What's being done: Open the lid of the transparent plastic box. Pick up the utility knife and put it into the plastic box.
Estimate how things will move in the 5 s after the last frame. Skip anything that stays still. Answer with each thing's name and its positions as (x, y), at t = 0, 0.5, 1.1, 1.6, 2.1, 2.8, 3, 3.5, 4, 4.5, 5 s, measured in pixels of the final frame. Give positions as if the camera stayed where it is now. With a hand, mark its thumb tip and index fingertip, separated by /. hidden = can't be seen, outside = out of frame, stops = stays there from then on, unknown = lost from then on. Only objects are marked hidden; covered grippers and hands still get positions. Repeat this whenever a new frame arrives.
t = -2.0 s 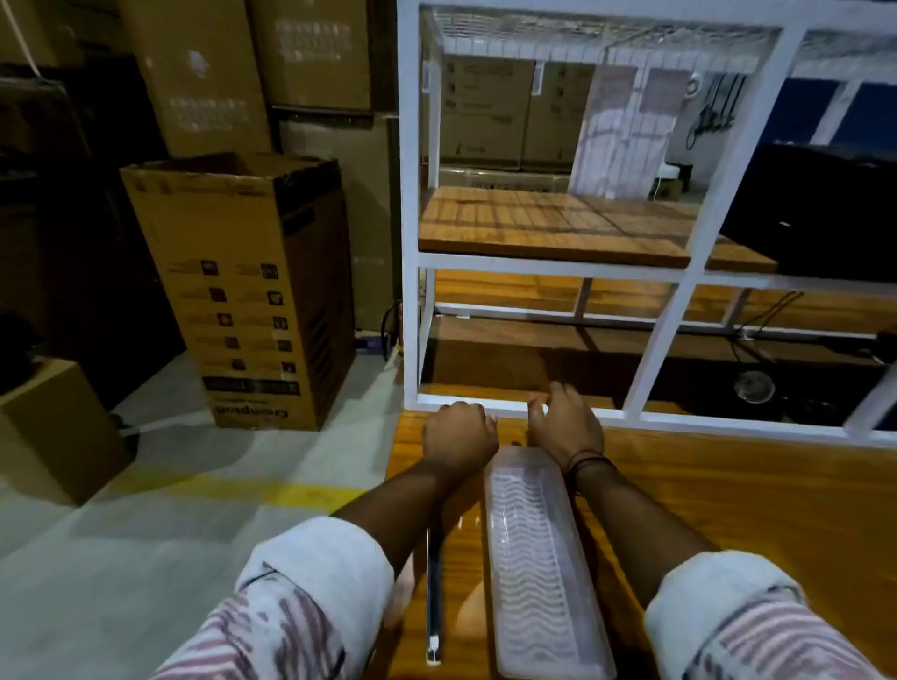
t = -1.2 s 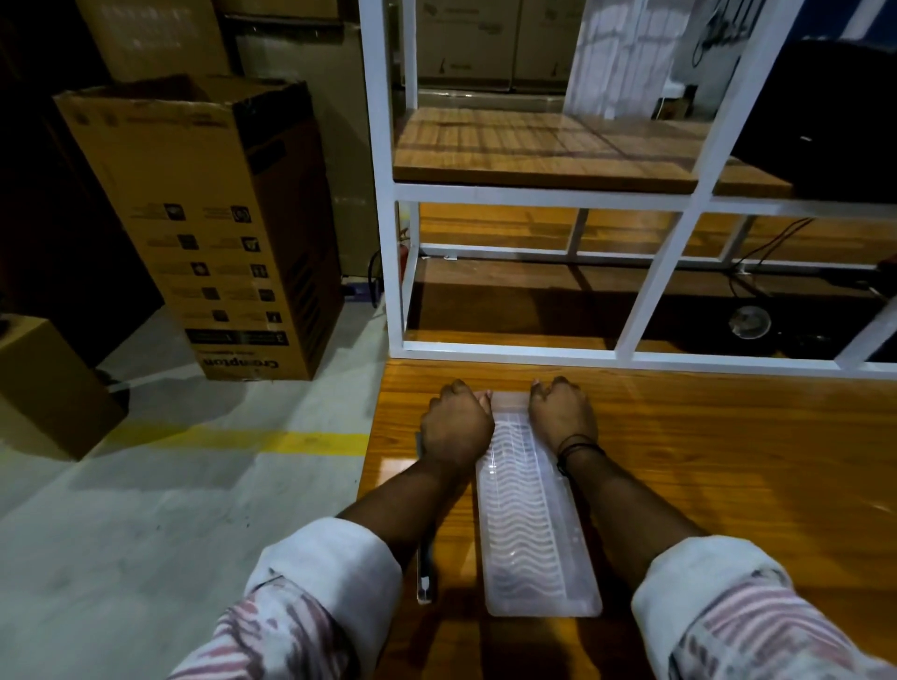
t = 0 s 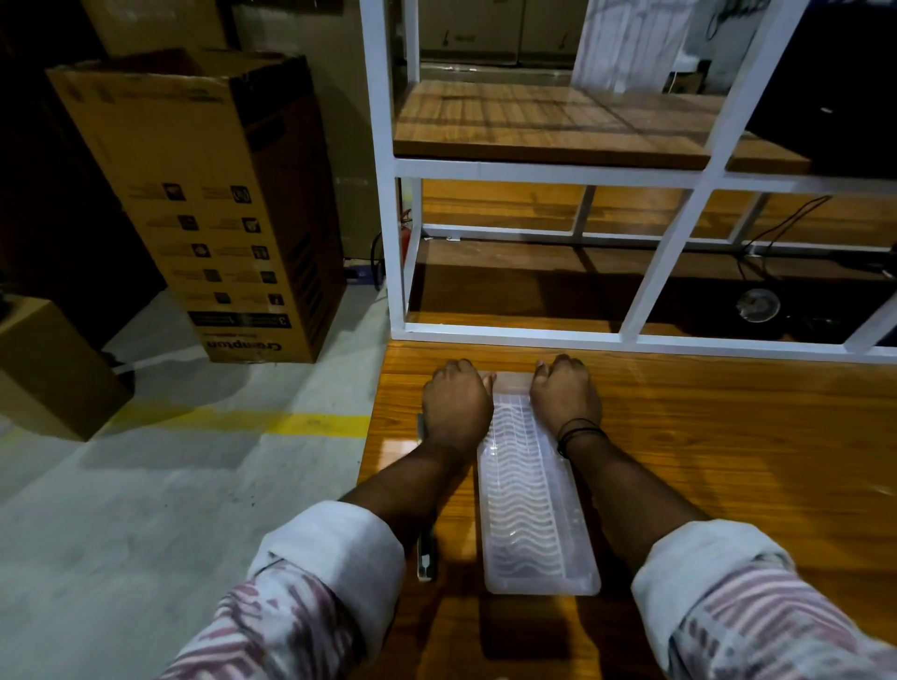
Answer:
transparent plastic box lid: (533, 480) (533, 480) (529, 474) (532, 472) (565, 437) (594, 482) stops
silver utility knife: (425, 516) (425, 516) (425, 516) (425, 516) (425, 516) (425, 516) (425, 516) (422, 498) (421, 502) (424, 482) (475, 463)
left hand: (490, 371)/(468, 374) (490, 370)/(466, 371) (488, 371)/(466, 372) (477, 373)/(484, 395) (488, 402)/(488, 407) (439, 479)/(419, 484) (442, 490)/(412, 490) (424, 500)/(406, 499) (414, 496)/(406, 501) (434, 472)/(418, 484) (492, 554)/(471, 433)
right hand: (543, 358)/(552, 368) (514, 391)/(524, 380) (473, 582)/(515, 485) (476, 575)/(514, 473) (571, 504)/(589, 425) (623, 527)/(638, 517) (591, 494)/(601, 466) (425, 459)/(429, 442) (411, 473)/(420, 448) (415, 439)/(428, 438) (473, 421)/(475, 412)

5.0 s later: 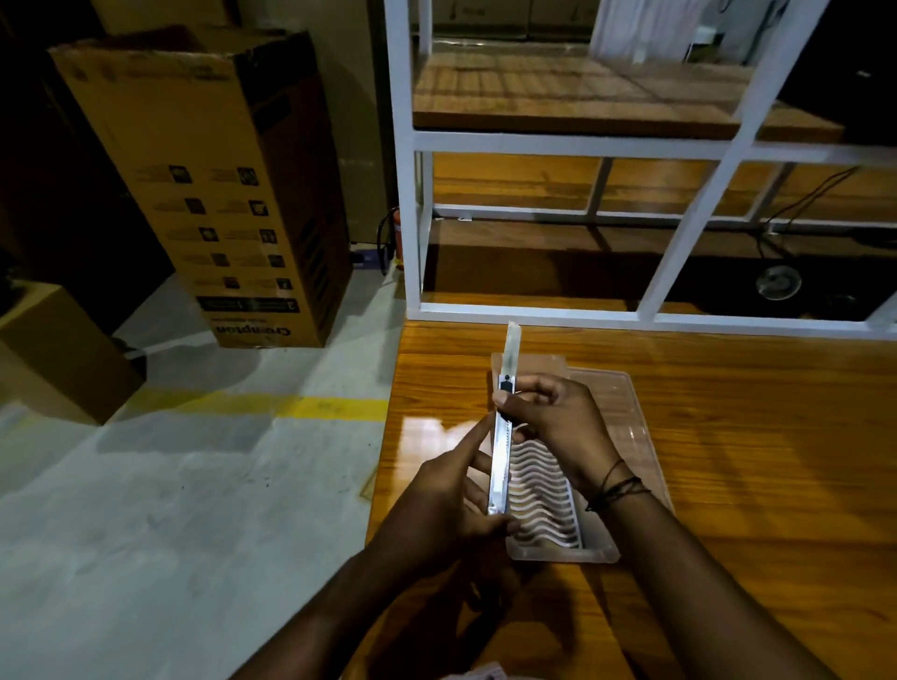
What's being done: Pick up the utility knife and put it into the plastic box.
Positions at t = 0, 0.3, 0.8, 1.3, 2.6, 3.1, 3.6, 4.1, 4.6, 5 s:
silver utility knife: (502, 437) (512, 440) (516, 448) (512, 444) (519, 427) (535, 418) (531, 429) (536, 433) (524, 442) (527, 446)
left hand: (521, 525)/(498, 407) (534, 528)/(507, 410) (541, 536)/(512, 414) (533, 527)/(504, 407) (538, 504)/(506, 397) (529, 429)/(528, 421) (526, 441)/(524, 433) (513, 445)/(506, 416) (508, 447)/(501, 417) (509, 447)/(498, 416)
right hand: (498, 396)/(499, 388) (515, 390)/(508, 392) (520, 403)/(513, 394) (510, 421)/(515, 382) (518, 454)/(510, 434) (537, 450)/(529, 430) (533, 459)/(524, 432) (535, 454)/(527, 437) (520, 459)/(521, 450) (512, 458)/(525, 444)

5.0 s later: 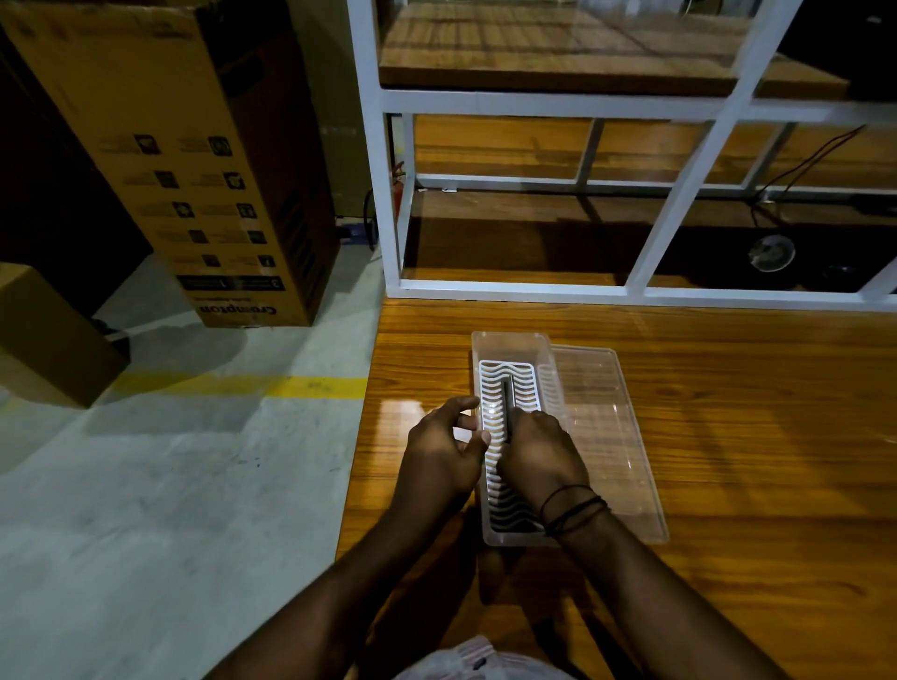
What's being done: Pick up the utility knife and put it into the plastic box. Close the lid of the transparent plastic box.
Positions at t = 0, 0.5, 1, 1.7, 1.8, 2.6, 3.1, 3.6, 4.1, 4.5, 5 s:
transparent plastic box lid: (604, 439) (604, 439) (601, 440) (602, 429) (600, 423) (537, 420) (519, 429) (512, 431) (513, 433) stops
left hand: (488, 430)/(477, 398) (487, 429)/(478, 398) (488, 428)/(478, 401) (485, 428)/(462, 403) (486, 426)/(467, 405) (486, 426)/(482, 416) (468, 423)/(478, 410) (472, 425)/(474, 417) (482, 416)/(453, 362) (479, 364)/(476, 343) (472, 326)/(465, 325)
right hand: (492, 440)/(506, 425) (503, 447)/(508, 424) (600, 436)/(624, 417) (602, 439)/(601, 429) (602, 429)/(589, 410) (484, 431)/(524, 378) (488, 452)/(520, 403) (505, 445)/(526, 404) (505, 419)/(533, 398) (523, 354)/(543, 333) (533, 321)/(544, 321)

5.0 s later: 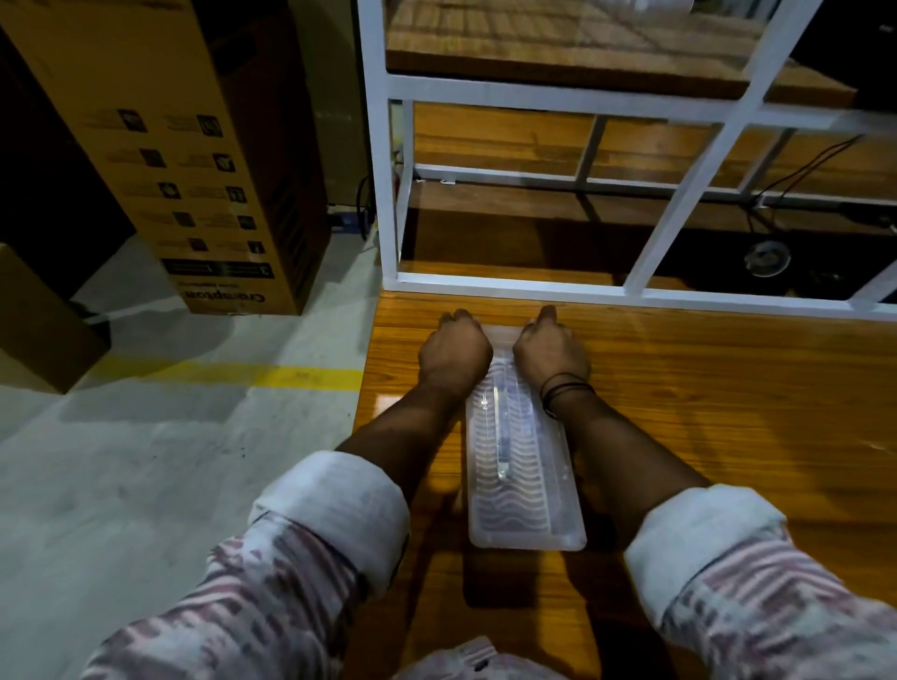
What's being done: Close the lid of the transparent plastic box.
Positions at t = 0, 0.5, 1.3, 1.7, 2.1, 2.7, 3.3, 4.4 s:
left hand: (472, 323)/(464, 322) (472, 314)/(459, 327) (473, 313)/(456, 318) (476, 360)/(465, 353) (476, 376)/(466, 356) (480, 387)/(457, 347) (492, 441)/(463, 392) (486, 414)/(480, 384)
right hand: (533, 319)/(544, 320) (544, 330)/(543, 335) (531, 363)/(554, 351) (532, 363)/(551, 361) (532, 364)/(551, 361) (526, 417)/(565, 383) (524, 417)/(558, 382) (525, 411)/(545, 373)

